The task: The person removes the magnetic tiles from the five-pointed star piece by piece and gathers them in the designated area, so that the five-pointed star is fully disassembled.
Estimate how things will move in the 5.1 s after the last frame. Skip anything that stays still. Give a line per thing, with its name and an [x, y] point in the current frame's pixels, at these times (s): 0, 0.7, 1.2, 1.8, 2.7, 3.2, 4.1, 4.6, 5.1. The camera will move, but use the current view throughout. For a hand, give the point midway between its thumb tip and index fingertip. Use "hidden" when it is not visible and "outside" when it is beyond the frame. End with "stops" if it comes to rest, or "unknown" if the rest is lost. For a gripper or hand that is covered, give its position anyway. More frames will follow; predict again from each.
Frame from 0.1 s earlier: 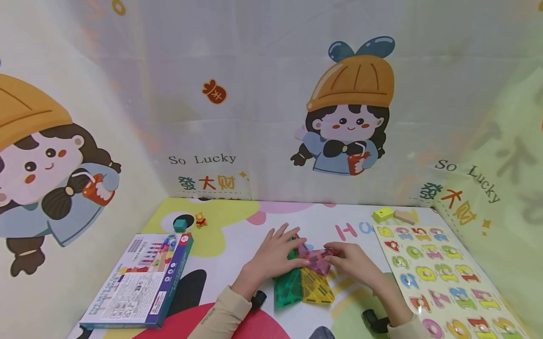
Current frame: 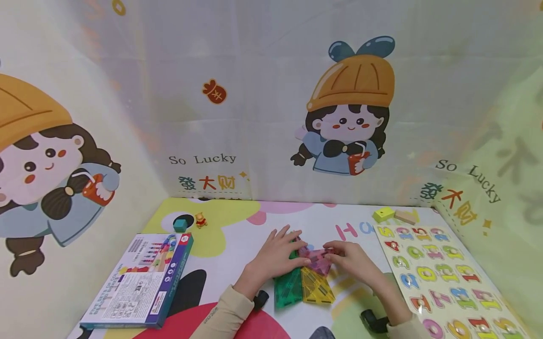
pink triangular magnetic tile: [321, 264] [321, 263] [321, 262] [322, 262] [344, 251] [339, 232] [335, 236] stops
right hand: [324, 254] [326, 253] [328, 251] [331, 249] [352, 238] [350, 224] [347, 229] [326, 246] [327, 248]

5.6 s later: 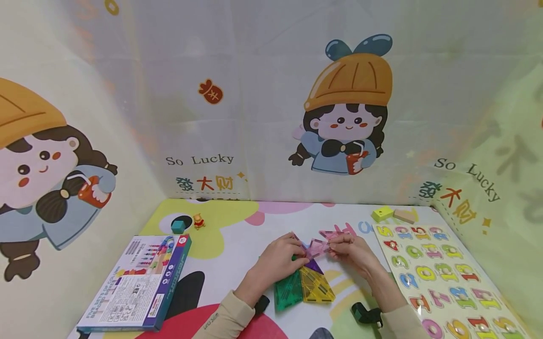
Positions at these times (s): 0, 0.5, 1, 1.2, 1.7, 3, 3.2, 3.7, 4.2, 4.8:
pink triangular magnetic tile: [318, 248] [331, 227] stops
right hand: [331, 247] [343, 226] [346, 221] [347, 221] [343, 230] [318, 257] [315, 259] [316, 255] [317, 255] [321, 253]

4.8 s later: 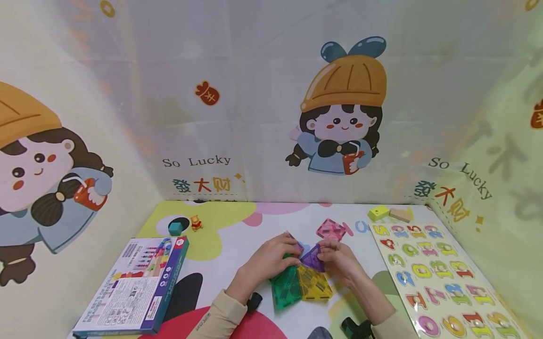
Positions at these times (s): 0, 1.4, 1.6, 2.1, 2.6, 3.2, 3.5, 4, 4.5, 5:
pink triangular magnetic tile: [298, 247] [296, 247] [295, 250] [291, 262] [291, 264] [292, 254] [299, 230] [286, 217] stops
green triangular magnetic tile: hidden [286, 250] [284, 252] [280, 265] [281, 262] [278, 260] stops
green and yellow magnetic tile star section: [300, 285] [301, 285] [300, 287] [293, 307] stops
left hand: [302, 262] [297, 251] [295, 254] [290, 265] [282, 262] [270, 263] stops
right hand: [318, 252] [317, 251] [302, 249] [291, 266] [292, 264] [295, 251] [297, 226] [288, 209] [284, 239] [284, 267]

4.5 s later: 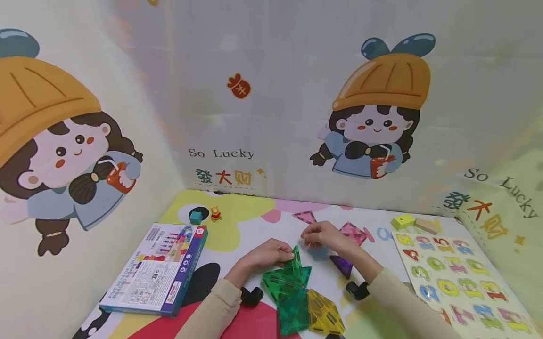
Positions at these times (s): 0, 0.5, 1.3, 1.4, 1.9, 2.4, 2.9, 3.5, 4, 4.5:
green triangular magnetic tile: [296, 260] [296, 258] [293, 237] [295, 234] [300, 233] stops
teal-green triangular magnetic tile: [305, 275] [304, 275] [301, 276] [301, 275] [302, 274] [295, 268] [291, 266] [291, 252] [272, 222] [273, 229]
left hand: [291, 263] [292, 260] [287, 237] [288, 234] [289, 231] [292, 264] [292, 266] [286, 253] [267, 223] [267, 226]
right hand: [304, 239] [302, 267] [308, 271] [309, 273] [312, 278] [303, 279] [301, 283] [300, 287] [303, 290] [304, 291]

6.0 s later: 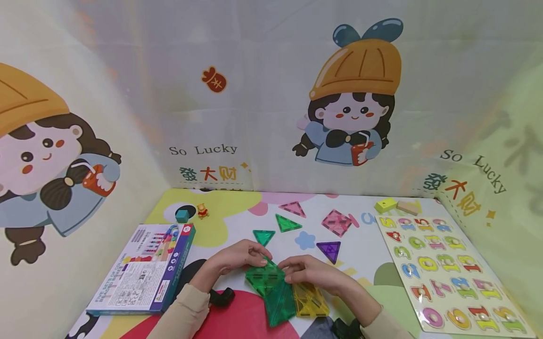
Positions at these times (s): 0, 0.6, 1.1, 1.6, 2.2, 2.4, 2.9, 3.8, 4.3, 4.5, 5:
green triangular magnetic tile: [266, 270] [266, 268] [271, 264] [246, 212] [249, 206] stops
green triangular magnetic tile: [260, 283] [260, 283] [260, 283] [260, 283] [260, 283] [260, 283] [267, 287] [267, 286] [270, 279] [265, 253] [250, 220]
left hand: [268, 264] [270, 260] [273, 255] [243, 206] [241, 202] [249, 220] [255, 294] [257, 288] [260, 280] [255, 257] [242, 218]

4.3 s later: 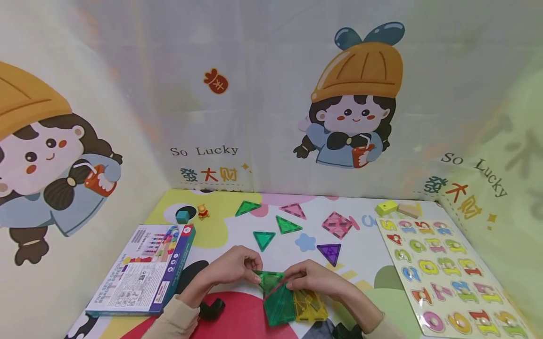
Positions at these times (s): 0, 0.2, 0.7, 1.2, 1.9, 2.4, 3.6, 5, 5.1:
green triangular magnetic tile: [269, 281] [265, 254] [250, 222] [248, 223] stops
pink triangular magnetic tile: [268, 279] [268, 279] [268, 279] [268, 279] [270, 284] [269, 291] [293, 253] stops
left hand: [259, 281] [255, 258] [242, 219] [239, 223] [266, 277] [267, 286] [286, 247] [281, 308] [281, 308]
right hand: [283, 285] [282, 286] [283, 286] [283, 286] [282, 286] [283, 290] [294, 293] stops

